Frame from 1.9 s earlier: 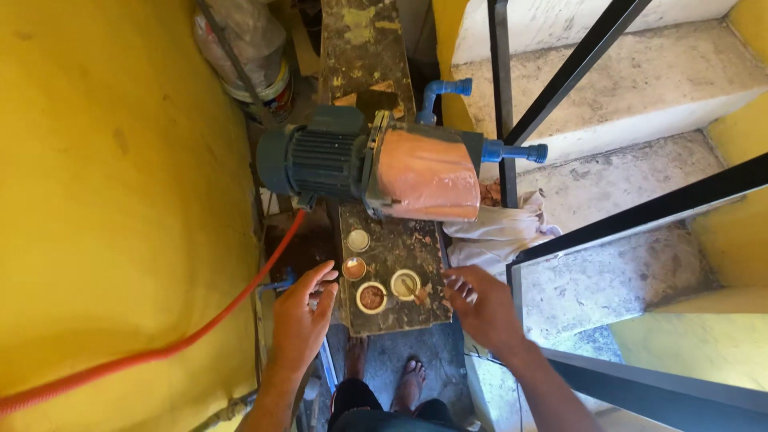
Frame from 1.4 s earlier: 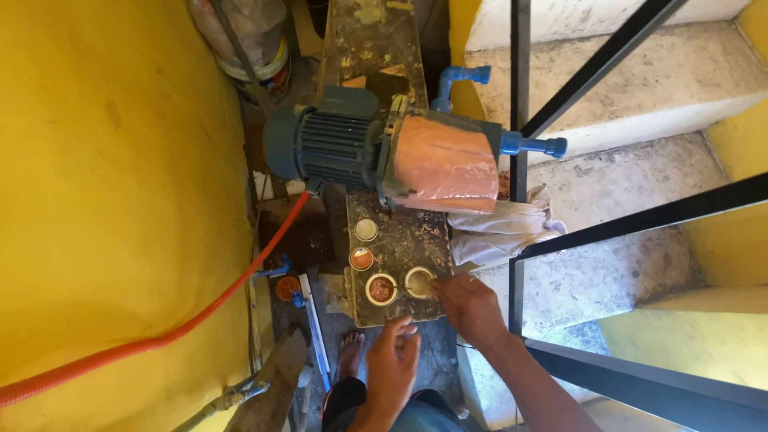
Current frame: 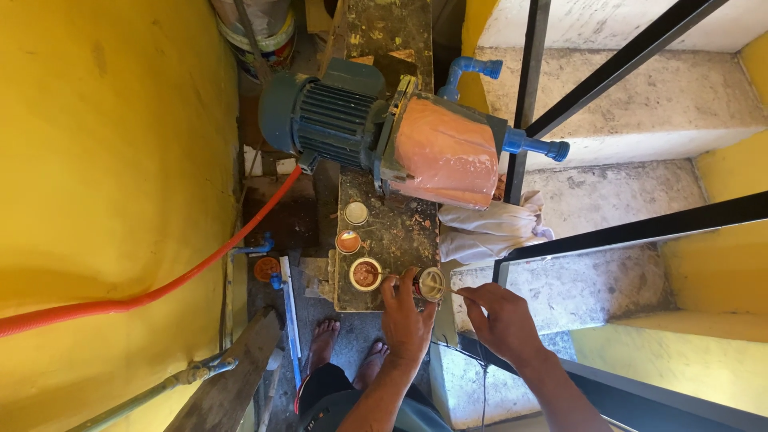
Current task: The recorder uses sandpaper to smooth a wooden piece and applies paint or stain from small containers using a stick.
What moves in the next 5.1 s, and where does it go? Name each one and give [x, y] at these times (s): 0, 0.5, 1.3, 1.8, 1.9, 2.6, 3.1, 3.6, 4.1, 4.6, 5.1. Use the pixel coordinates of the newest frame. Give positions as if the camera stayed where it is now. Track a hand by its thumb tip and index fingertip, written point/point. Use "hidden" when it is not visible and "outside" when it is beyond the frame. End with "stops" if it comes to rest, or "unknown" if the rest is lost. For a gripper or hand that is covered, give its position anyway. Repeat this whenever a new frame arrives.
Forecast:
right hand: [471, 303]/[461, 291] [473, 315]/[464, 303] [471, 297]/[466, 288] [467, 323]/[457, 304] [465, 324]/[456, 307] [482, 318]/[469, 301] [477, 317]/[464, 298] [485, 314]/[472, 297] [477, 297]/[472, 288] [484, 302]/[475, 292] [476, 304]/[466, 288]

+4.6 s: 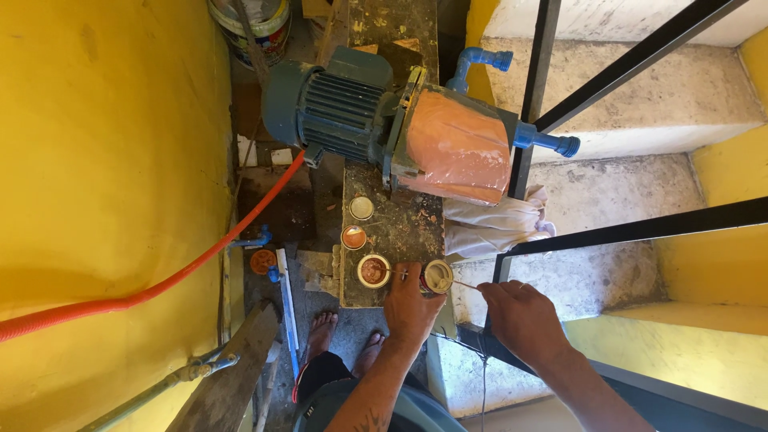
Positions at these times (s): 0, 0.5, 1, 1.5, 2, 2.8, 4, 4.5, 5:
right hand: [491, 300]/[482, 290] [484, 302]/[474, 286] [492, 320]/[471, 304] [491, 309]/[479, 294] [474, 315]/[467, 301] [488, 312]/[481, 301] [471, 314]/[468, 305] [495, 299]/[490, 290] [484, 302]/[481, 296]

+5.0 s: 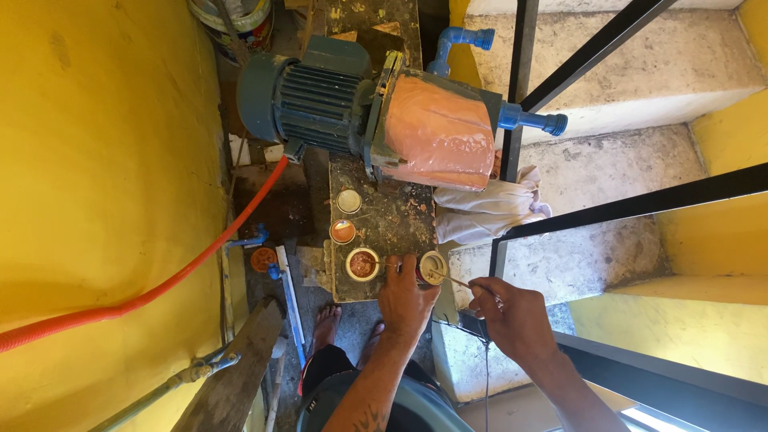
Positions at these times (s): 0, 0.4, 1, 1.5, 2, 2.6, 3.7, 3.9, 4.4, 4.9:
thin wooden stirring stick: [456, 281] [450, 285] [449, 290] [462, 274] [455, 268] [461, 269] [458, 266] [456, 261] [451, 260] [459, 260]
right hand: [476, 291]/[474, 285] [471, 297]/[469, 292] [472, 307]/[467, 295] [485, 285]/[481, 276] [484, 281]/[474, 274] [498, 282]/[487, 275] [489, 278]/[480, 268] [489, 273]/[478, 262] [481, 268]/[467, 257] [499, 269]/[479, 257]

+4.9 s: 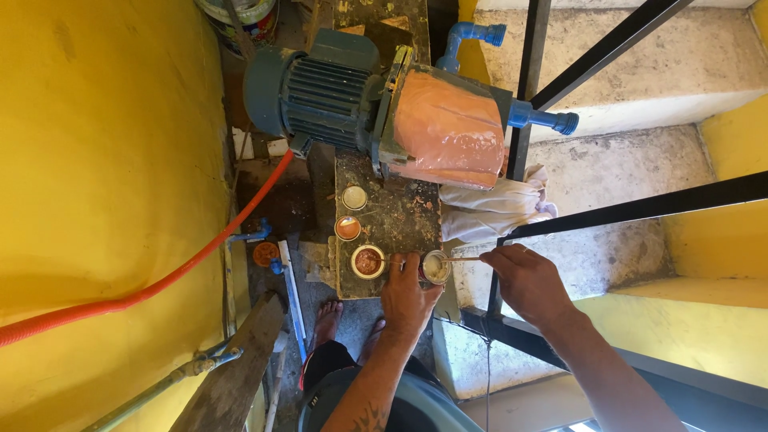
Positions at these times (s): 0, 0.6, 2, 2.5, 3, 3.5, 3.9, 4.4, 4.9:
small can of beige paste: [434, 268] [430, 265] [429, 266] [429, 267] [431, 267] [429, 269] [433, 280] [447, 295] [450, 301]
thin wooden stirring stick: [463, 259] [457, 263] [464, 263] [458, 263] [452, 264] [460, 270] [485, 290] [496, 307] [493, 303]
left hand: [444, 283]/[420, 257] [440, 283]/[415, 247] [436, 281]/[418, 247] [435, 282]/[420, 247] [436, 282]/[423, 246] [435, 283]/[427, 250] [440, 294]/[436, 261] [448, 310]/[450, 274] [447, 315]/[451, 278]
right hand: [503, 270]/[484, 256] [484, 270]/[479, 260] [490, 271]/[486, 262] [477, 272]/[473, 261] [473, 273]/[464, 263] [478, 281]/[475, 271] [505, 307]/[503, 293] [518, 326]/[519, 313] [513, 322]/[512, 307]

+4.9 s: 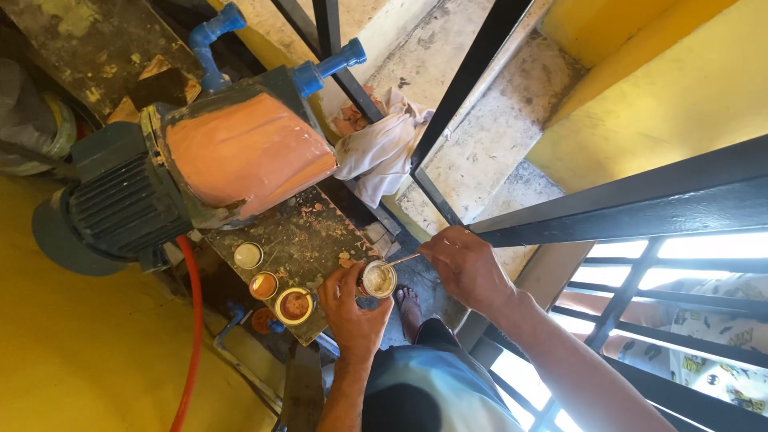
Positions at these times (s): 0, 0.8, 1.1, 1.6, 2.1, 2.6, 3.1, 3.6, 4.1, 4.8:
small can of beige paste: [377, 281] [367, 281] [367, 281] [372, 281] [371, 281] [372, 281] [370, 281] [366, 279] [349, 276] [339, 272]
thin wooden stirring stick: [404, 259] [399, 259] [394, 263] [396, 257] [395, 263] [397, 259] [393, 261] [389, 269] [384, 264] [377, 263]
left hand: [386, 292]/[360, 264] [379, 292]/[349, 265] [381, 290]/[350, 265] [386, 293]/[356, 266] [382, 290]/[351, 267] [385, 293]/[353, 268] [383, 293]/[351, 269] [381, 289]/[347, 266] [368, 282]/[333, 264] [348, 349]/[329, 334]
right hand: [433, 260]/[421, 250] [428, 254]/[420, 246] [421, 258]/[414, 250] [420, 251]/[415, 245] [423, 256]/[417, 249] [421, 258]/[416, 249] [422, 259]/[417, 250] [412, 273]/[409, 264] [413, 263]/[409, 255] [402, 270]/[399, 261]

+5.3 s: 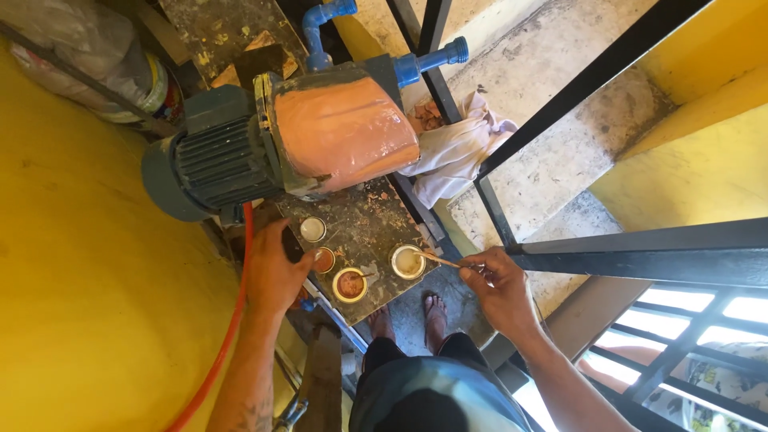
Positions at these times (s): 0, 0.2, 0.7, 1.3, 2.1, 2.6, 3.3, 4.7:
round metal lid with beige residue: [312, 229] [312, 229] [315, 225] [306, 224] [300, 227] [300, 228] [324, 256] [403, 260]
left hand: [311, 248]/[282, 216] [320, 240]/[300, 206] [330, 236]/[307, 199] [320, 236]/[302, 206] [311, 238]/[299, 203] [306, 243]/[304, 211] [340, 268]/[324, 228] [417, 276]/[378, 260]

